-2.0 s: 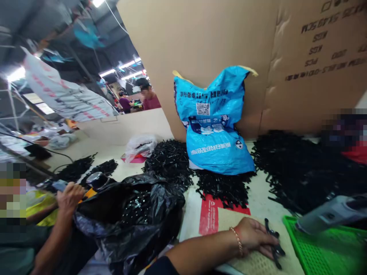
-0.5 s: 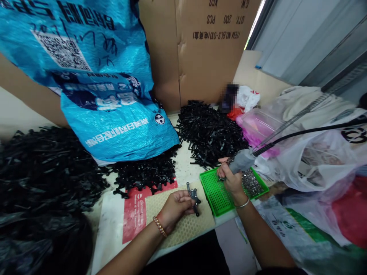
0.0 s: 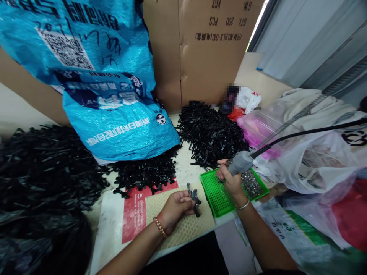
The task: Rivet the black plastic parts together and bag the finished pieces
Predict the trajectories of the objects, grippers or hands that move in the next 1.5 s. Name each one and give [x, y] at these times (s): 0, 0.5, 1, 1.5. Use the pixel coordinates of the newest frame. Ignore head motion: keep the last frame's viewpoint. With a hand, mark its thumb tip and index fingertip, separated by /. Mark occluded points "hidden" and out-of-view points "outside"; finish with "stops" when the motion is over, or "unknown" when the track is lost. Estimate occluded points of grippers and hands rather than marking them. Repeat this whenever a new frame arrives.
grey corded electric screwdriver: [239, 164] [238, 165] [237, 166] [248, 170]
right hand: [221, 165]/[219, 163] [220, 166]/[219, 164] [219, 167]/[219, 166] [228, 170]/[221, 166]

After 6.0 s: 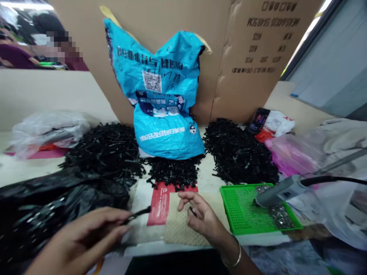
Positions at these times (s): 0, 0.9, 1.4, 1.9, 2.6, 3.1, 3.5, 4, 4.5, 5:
black plastic arm strip: [136, 215] [177, 210] [188, 215] [191, 214] [187, 212] [175, 210] [173, 192] [178, 202] [183, 209] [186, 210]
black plastic arm strip: [193, 212] [207, 214] [195, 218] [196, 219] [185, 212] [179, 219] [177, 200] [186, 215] [186, 225] [189, 228]
black plastic cross-shaped connector: hidden hidden hidden hidden hidden hidden [192, 169] [192, 198] [192, 206] [194, 211]
left hand: [129, 225]/[130, 213] [181, 211]/[185, 204] [191, 223]/[196, 213] [193, 221]/[191, 228] [188, 211]/[193, 217] [176, 208]/[183, 213] [172, 193]/[178, 196] [180, 206]/[186, 205] [187, 212]/[191, 215] [189, 213]/[195, 216]
right hand: [187, 218]/[181, 195] [206, 214]/[207, 194] [198, 222]/[195, 214] [198, 226]/[193, 216] [195, 229]/[189, 218] [187, 176]/[184, 174] [193, 172]/[196, 170] [191, 203]/[192, 204] [196, 209]/[191, 195] [194, 219]/[190, 202]

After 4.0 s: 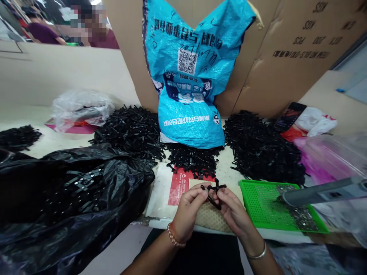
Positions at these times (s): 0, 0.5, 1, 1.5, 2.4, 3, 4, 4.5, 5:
grey corded electric screwdriver: [321, 192] [321, 192] [321, 192] [321, 192] [321, 192] [321, 192] [321, 192] [321, 192] [316, 165]
black plastic arm strip: [205, 189] [212, 196] [212, 197] [220, 205] [218, 202] [216, 199] [210, 195] [205, 185] [229, 185]
black plastic arm strip: [214, 202] [215, 211] [215, 214] [224, 226] [220, 221] [221, 219] [214, 216] [210, 208] [230, 208]
black plastic cross-shaped connector: [217, 187] [219, 194] [218, 200] [222, 193] [222, 192] [220, 189] [215, 187] [210, 195] [234, 197]
left hand: [208, 193]/[213, 193] [217, 199]/[219, 203] [217, 201]/[220, 205] [227, 212]/[229, 222] [227, 207]/[225, 217] [223, 204]/[222, 211] [216, 202]/[215, 210] [212, 196]/[210, 195] [238, 194]/[232, 194]
right hand: [218, 192]/[216, 192] [224, 198]/[217, 184] [220, 207]/[213, 191] [223, 200]/[220, 188] [222, 197]/[220, 187] [220, 194]/[220, 185] [215, 191]/[217, 183] [213, 202]/[213, 200] [270, 170]/[292, 157]

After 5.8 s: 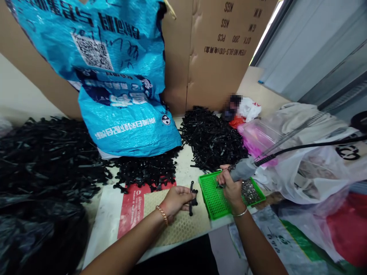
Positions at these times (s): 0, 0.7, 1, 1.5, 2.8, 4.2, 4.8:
grey corded electric screwdriver: [241, 171] [238, 171] [239, 171] [238, 171] [223, 178] [246, 176] [242, 174]
right hand: [223, 169]/[222, 167] [221, 170]/[220, 168] [222, 170]/[221, 168] [222, 170]/[221, 166] [210, 173]/[207, 171] [231, 170]/[229, 167] [225, 170]/[225, 167]

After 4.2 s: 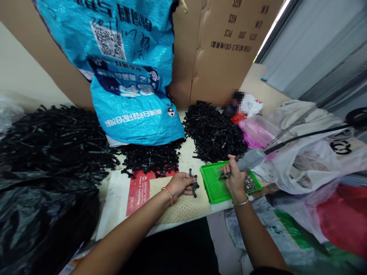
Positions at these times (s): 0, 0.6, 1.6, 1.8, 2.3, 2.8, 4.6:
grey corded electric screwdriver: [247, 162] [243, 160] [242, 161] [240, 161] [251, 159] [233, 166] [230, 172]
right hand: [232, 158]/[230, 156] [227, 159]/[226, 157] [225, 161]/[225, 159] [223, 161]/[224, 160] [232, 159]/[232, 154] [220, 166]/[214, 162] [213, 175]/[210, 166]

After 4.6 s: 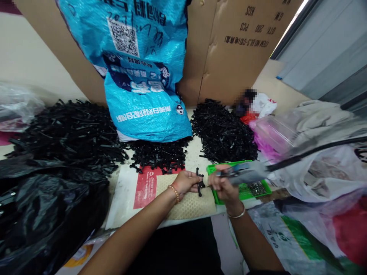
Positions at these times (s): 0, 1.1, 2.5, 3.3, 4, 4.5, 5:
grey corded electric screwdriver: [244, 173] [250, 158] [250, 158] [248, 162] [243, 160] stops
left hand: [207, 177]/[200, 181] [206, 185]/[203, 180] stops
right hand: [222, 175]/[219, 166] [218, 192]/[217, 180] [238, 184]/[245, 172] [230, 160]/[229, 159] [226, 160]/[225, 158] stops

